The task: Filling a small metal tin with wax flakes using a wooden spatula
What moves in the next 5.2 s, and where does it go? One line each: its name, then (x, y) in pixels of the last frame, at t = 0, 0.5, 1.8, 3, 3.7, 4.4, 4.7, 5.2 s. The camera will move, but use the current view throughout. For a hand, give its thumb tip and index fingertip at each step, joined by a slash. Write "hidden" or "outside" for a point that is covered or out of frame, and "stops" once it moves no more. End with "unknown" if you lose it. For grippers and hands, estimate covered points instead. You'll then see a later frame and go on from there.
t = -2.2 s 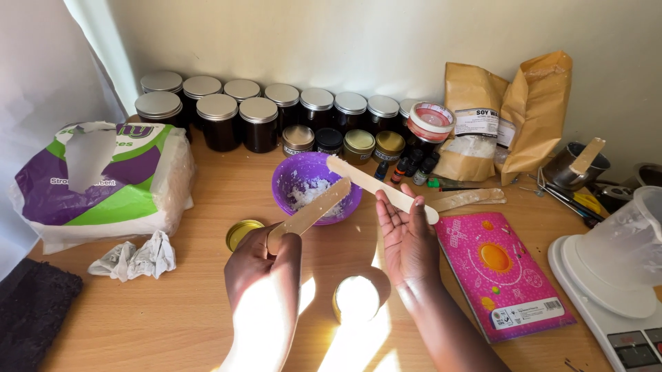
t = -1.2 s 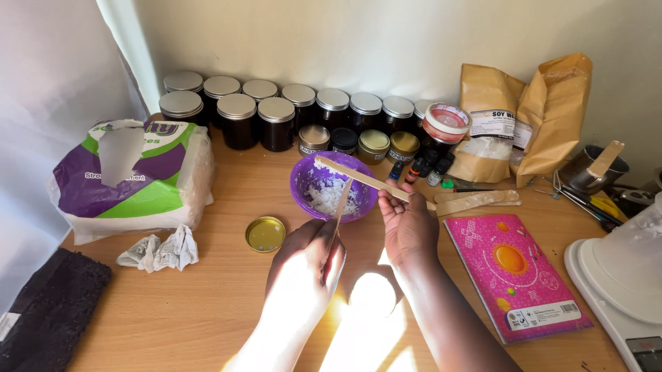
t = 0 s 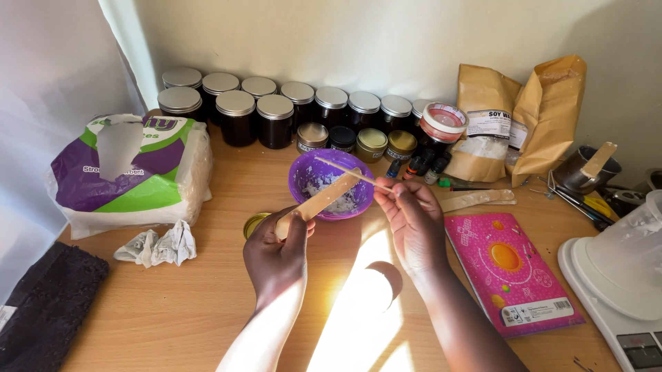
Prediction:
wooden spatula: (318, 203) (292, 193) (307, 202) (296, 204) (301, 208) (310, 209) (307, 209) (315, 212)
wooden spatula: (370, 181) (403, 191) (389, 205) (374, 199) (381, 198) (389, 196) (392, 195) (386, 200)
left hand: (300, 220)/(308, 210) (277, 214)/(284, 202) (286, 228)/(287, 228) (288, 248)/(294, 234) (299, 233)/(305, 220) (301, 236)/(309, 220) (295, 237)/(307, 225) (301, 236)/(310, 223)
right hand: (400, 187)/(395, 185) (437, 192)/(434, 191) (426, 208)/(418, 210) (420, 203)/(418, 202) (430, 205)/(426, 210) (422, 208)/(421, 208) (416, 214)/(419, 209) (426, 211)/(424, 208)

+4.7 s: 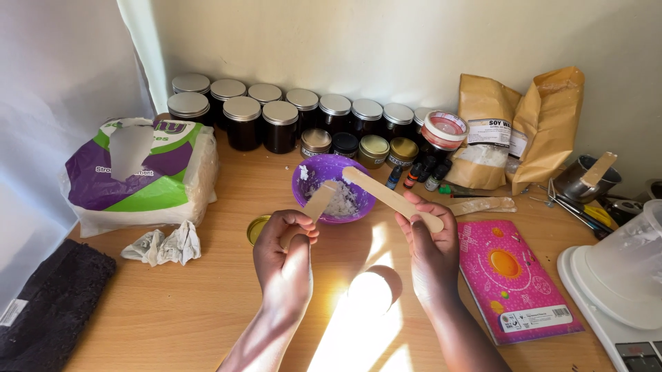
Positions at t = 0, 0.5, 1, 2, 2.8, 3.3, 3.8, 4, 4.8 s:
wooden spatula: (392, 199) (387, 205) (408, 195) (471, 242) (515, 246) (511, 250) (501, 250) (501, 250) (486, 250)
small gold tin of white wax: (369, 296) (369, 296) (369, 296) (429, 287) (431, 285) (435, 289) stops
left hand: (297, 239)/(309, 227) (303, 238)/(312, 225) (283, 220)/(266, 208) (424, 304)/(399, 243) (447, 321)/(419, 245) (445, 321)/(430, 274) (447, 323)/(430, 277) stops
right hand: (415, 218)/(419, 214) (425, 216)/(423, 214) (479, 207)/(458, 208) (537, 214)/(515, 214) (579, 205)/(560, 208) (572, 213)/(551, 216) (562, 207)/(536, 218) (560, 208)/(534, 216) (537, 205)/(514, 213)

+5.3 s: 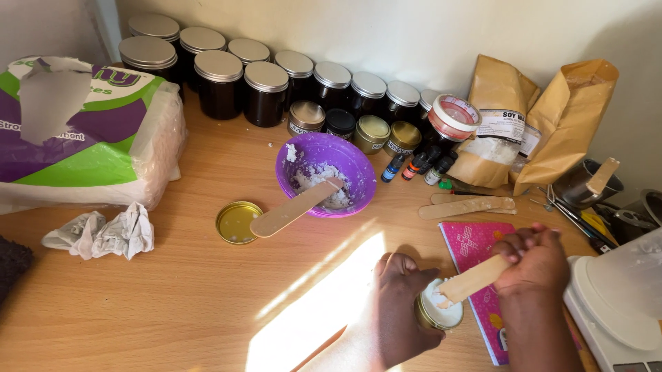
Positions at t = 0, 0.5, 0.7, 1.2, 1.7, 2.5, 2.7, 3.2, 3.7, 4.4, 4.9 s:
wooden spatula: (493, 268) (547, 272) (547, 271) (544, 269) (540, 267) (520, 262) (509, 261) (534, 270) (531, 274) (510, 261) (528, 269)
left hand: (443, 337)/(441, 272) (447, 340)/(436, 281) (449, 339)/(438, 271) (447, 340)/(434, 279) (446, 339)/(437, 281) (447, 344)/(436, 283) (449, 346)/(437, 285) (438, 332)/(433, 275) (445, 346)/(436, 282) (445, 357)/(444, 291) (455, 362)/(430, 273)
right hand: (550, 224)/(536, 228) (623, 243)/(625, 239) (625, 247)/(624, 240) (624, 252)/(613, 248) (628, 237)/(596, 237) (600, 222)/(562, 228) (579, 218)/(550, 225) (599, 237)/(595, 232) (594, 236)/(585, 219) (563, 216)/(548, 210) (566, 249)/(578, 227)

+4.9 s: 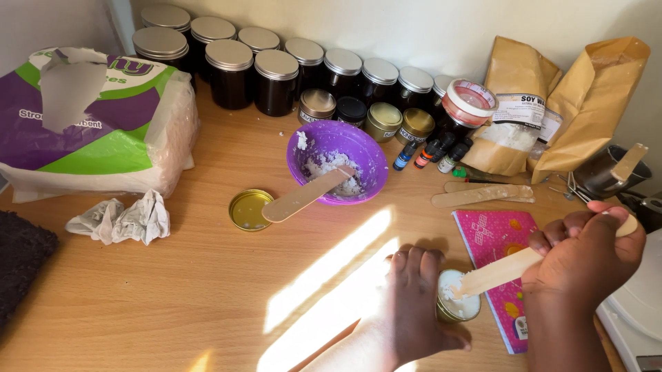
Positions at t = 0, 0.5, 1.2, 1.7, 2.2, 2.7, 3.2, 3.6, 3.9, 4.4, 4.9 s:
wooden spatula: (544, 256) (536, 264) (535, 262) (524, 259) (511, 259) (552, 268) (546, 267) (548, 271) (543, 269) (540, 268) (532, 262)
small gold tin of white wax: (457, 296) (456, 298) (456, 310) (458, 321) (457, 324) (458, 312) (458, 302) (451, 300) (454, 303) (453, 308) (454, 315)
left hand: (467, 350)/(442, 261) (463, 337)/(448, 279) (459, 353)/(450, 298) (459, 368)/(456, 312) (447, 359)/(456, 311) (457, 351)/(457, 272) (462, 352)/(446, 271) (460, 338)/(438, 274) (454, 346)/(446, 286) (452, 347)/(446, 293) (452, 355)/(450, 305)
right hand: (585, 236)/(599, 212) (606, 228)/(592, 217) (601, 216)/(581, 210) (590, 201)/(565, 207) (573, 194)/(554, 206) (616, 223)/(617, 215) (618, 226)/(598, 216) (611, 237)/(604, 211) (603, 234)/(597, 209) (601, 228)/(594, 213) (590, 216)/(581, 206)

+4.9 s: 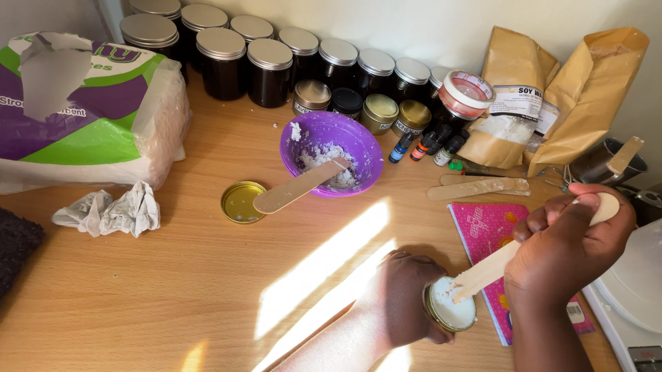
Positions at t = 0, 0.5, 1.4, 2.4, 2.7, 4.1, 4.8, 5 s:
wooden spatula: (529, 251) (515, 248) (551, 260) (535, 256) (535, 255) (535, 252) (544, 250) (545, 248)
left hand: (447, 345)/(446, 296) (447, 355)/(447, 305) (445, 337)/(448, 278) (450, 343)/(450, 294) (449, 344)/(450, 293) (433, 334)/(464, 274) (472, 364)/(479, 271) (481, 364)/(481, 266)
right hand: (587, 205)/(578, 195) (572, 187)/(559, 192) (612, 212)/(602, 198) (592, 210)/(586, 198) (589, 208)/(582, 196) (589, 206)/(582, 196) (590, 204)/(596, 198) (623, 200)/(581, 204)

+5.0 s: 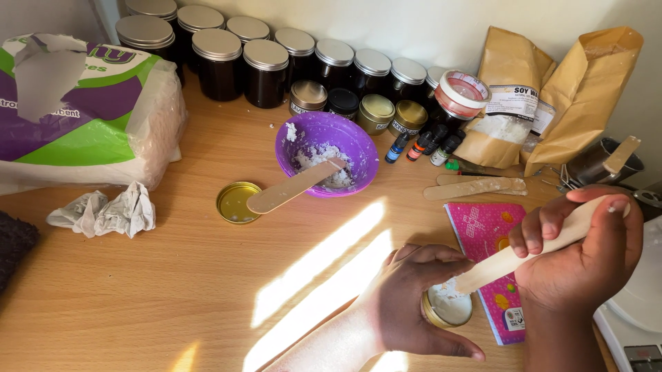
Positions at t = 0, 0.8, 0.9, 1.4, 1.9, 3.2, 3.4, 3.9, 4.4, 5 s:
wooden spatula: (538, 246) (528, 260) (542, 253) (553, 257) (553, 258) (549, 252) (549, 251) (556, 257) (551, 254) (551, 252)
small gold tin of white wax: (448, 304) (450, 294) stops
left hand: (474, 363)/(475, 265) (477, 360)/(444, 224) (469, 345)/(437, 226) (453, 318)/(443, 231) (459, 331)/(438, 230) (443, 319)/(439, 230) (446, 323)/(445, 231) (442, 319)/(439, 235) (451, 317)/(443, 234) (444, 316)/(438, 233)
right hand: (614, 198)/(574, 203) (614, 235)/(556, 248) (640, 222)/(580, 231) (630, 214)/(612, 221) (634, 235)/(622, 230) (637, 215)/(600, 226) (640, 213)/(600, 224) (623, 211)/(601, 249) (640, 224)/(614, 228) (643, 218)/(609, 229)

